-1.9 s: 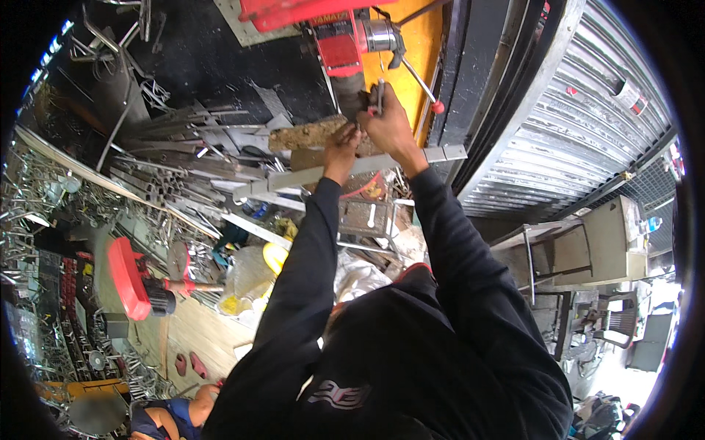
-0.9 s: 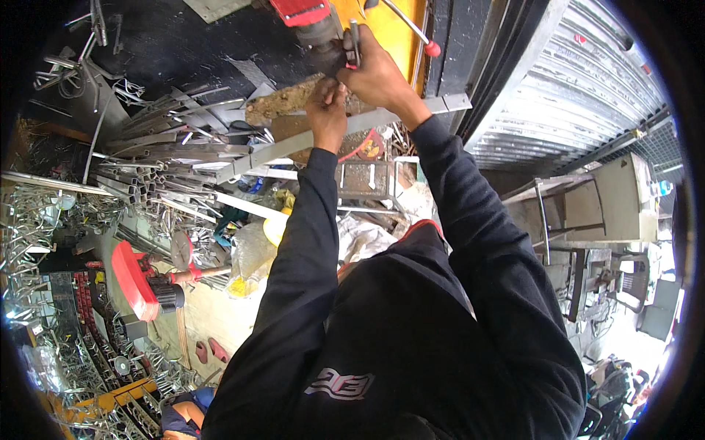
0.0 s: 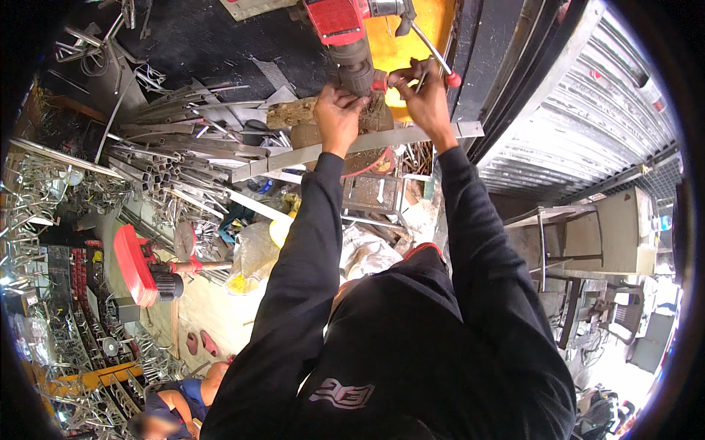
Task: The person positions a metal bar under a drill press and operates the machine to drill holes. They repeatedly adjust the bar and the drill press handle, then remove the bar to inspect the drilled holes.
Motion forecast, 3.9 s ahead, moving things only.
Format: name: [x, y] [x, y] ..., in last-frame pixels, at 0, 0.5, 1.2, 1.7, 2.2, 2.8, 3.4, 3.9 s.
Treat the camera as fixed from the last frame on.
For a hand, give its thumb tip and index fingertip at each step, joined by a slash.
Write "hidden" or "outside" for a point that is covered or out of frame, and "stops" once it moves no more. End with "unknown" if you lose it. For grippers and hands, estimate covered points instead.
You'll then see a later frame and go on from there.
metal chuck key: [421, 79] [408, 68] [404, 88] [370, 104] [378, 97] [385, 87] [394, 87] [376, 101]
left hand: [365, 101]/[350, 81] [362, 101]/[352, 83] [338, 79]/[347, 72] [358, 89]/[342, 58] [373, 90]/[355, 71] [386, 72]/[368, 72] [367, 74]/[363, 69] [354, 76]/[344, 62]
right hand: [388, 78]/[410, 62] [368, 82]/[394, 59] [394, 92]/[402, 81] [372, 115]/[381, 97] [369, 109]/[383, 89] [369, 99]/[392, 80] [389, 90]/[397, 74] [368, 111]/[382, 100]

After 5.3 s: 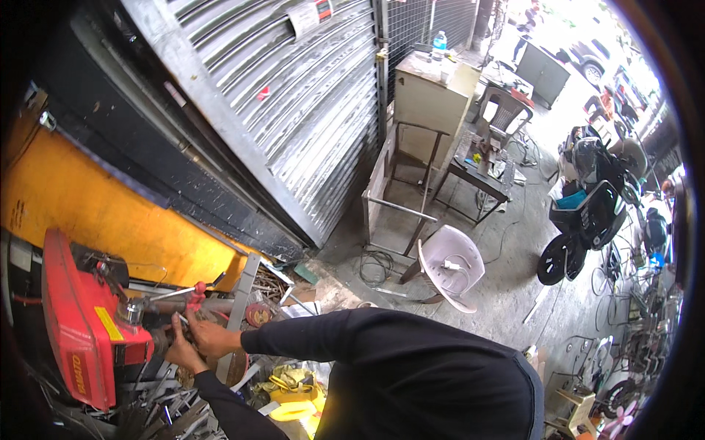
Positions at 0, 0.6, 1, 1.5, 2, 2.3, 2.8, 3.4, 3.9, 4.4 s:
metal chuck key: [184, 320] [193, 326] [201, 331] [199, 332] [195, 327] [193, 321] [187, 315] [202, 332] [194, 327] [187, 323]
dark metal drill chuck: [163, 339] [170, 336] [175, 335] [177, 339] [176, 340] [172, 339] [170, 338] [180, 337] [177, 339] [170, 339]
left hand: [174, 316]/[176, 327] [184, 336]/[177, 317] [171, 325]/[167, 319] [186, 340]/[165, 324] [193, 335]/[178, 326] [186, 321]/[177, 326] [178, 320]/[177, 323] [172, 331]/[166, 326] [193, 331]/[175, 324] [183, 320]/[178, 327]
right hand: [196, 344]/[187, 312] [204, 329]/[195, 304] [204, 339]/[201, 327] [208, 339]/[198, 328] [208, 342]/[197, 328] [205, 338]/[191, 317] [200, 332]/[184, 302] [207, 343]/[201, 329] [204, 341]/[191, 319] [203, 339]/[191, 312]

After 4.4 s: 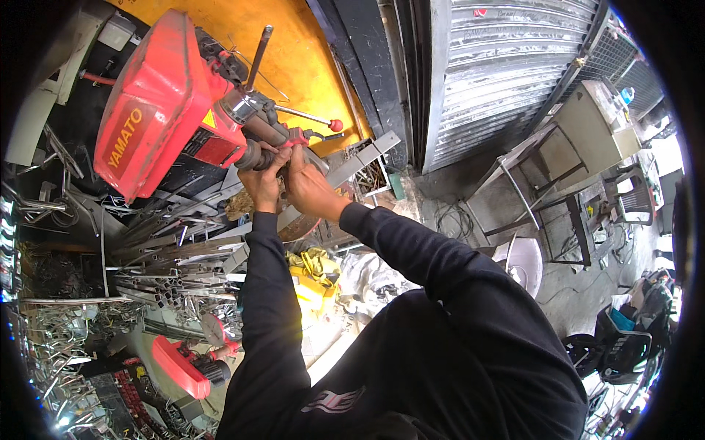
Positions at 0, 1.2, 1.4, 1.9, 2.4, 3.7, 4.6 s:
flat metal bar: [290, 216] [311, 208] [309, 201] [309, 201] [309, 201] [328, 277] [310, 280]
worn wooden block: [240, 203] [240, 203] [240, 203] [240, 203] [240, 203] [256, 195] [273, 203]
metal chuck key: [284, 155] [385, 187] hidden hidden hidden hidden hidden
left hand: [287, 148]/[276, 152] [264, 223]/[250, 216] [232, 186]/[206, 180] [240, 120]/[187, 109] [235, 147]/[185, 119] [326, 323]/[313, 324] [315, 343]/[301, 341]
right hand: [290, 179]/[297, 146] [380, 200]/[378, 184] [425, 233]/[426, 225] [501, 294]/[506, 289] [459, 297]/[461, 287] [241, 230]/[226, 216] [232, 149]/[204, 135]

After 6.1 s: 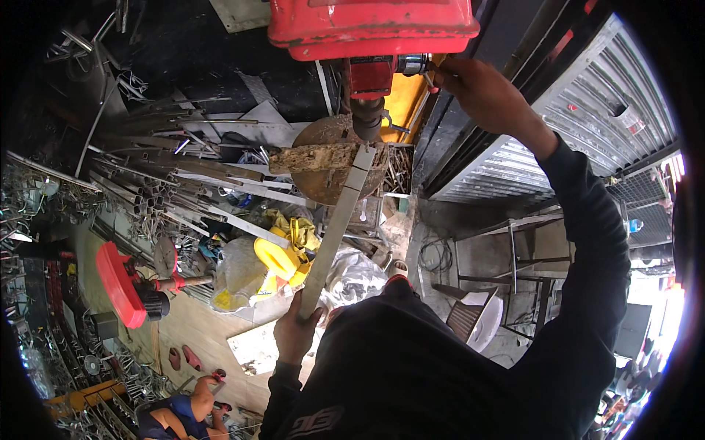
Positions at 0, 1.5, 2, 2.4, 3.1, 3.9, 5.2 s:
drill press feed handle with red knob: [438, 75] [435, 95] [431, 92] [428, 91] [425, 90] [427, 89] [431, 89]
left hand: [321, 312]/[301, 290] [306, 319]/[297, 294] [307, 319]/[297, 293] [305, 318]/[296, 302] [309, 306]/[297, 300] stops
right hand: [438, 74]/[443, 79] [419, 91]/[433, 101] stops

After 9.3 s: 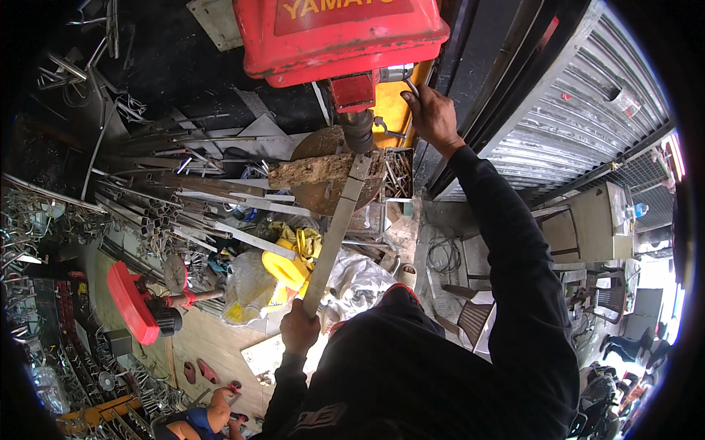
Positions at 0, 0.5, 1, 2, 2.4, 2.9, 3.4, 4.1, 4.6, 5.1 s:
flat metal bar: [328, 251] [329, 250] [327, 250] [326, 250] [326, 250] [320, 251] [320, 250] [314, 248] [320, 252] [316, 254]
drill press feed handle with red knob: [414, 90] [414, 90] [412, 91] [410, 90] [410, 89] [410, 89] [419, 93] [424, 88] [423, 73] [427, 82]
left hand: [313, 315]/[303, 305] [313, 314]/[303, 304] [312, 315]/[302, 306] [312, 315]/[303, 307] [309, 315]/[302, 307] [303, 313]/[294, 305] [302, 315]/[293, 305] [295, 313]/[285, 304] [310, 314]/[297, 307] [305, 314]/[290, 310]
right hand: [403, 95]/[416, 97] [401, 94]/[418, 100] [400, 93]/[417, 99] [398, 92]/[417, 99] [398, 91]/[416, 98] [396, 89]/[413, 95] [413, 103]/[426, 111] [421, 94]/[427, 91] [423, 77]/[436, 83] [424, 86]/[431, 87]

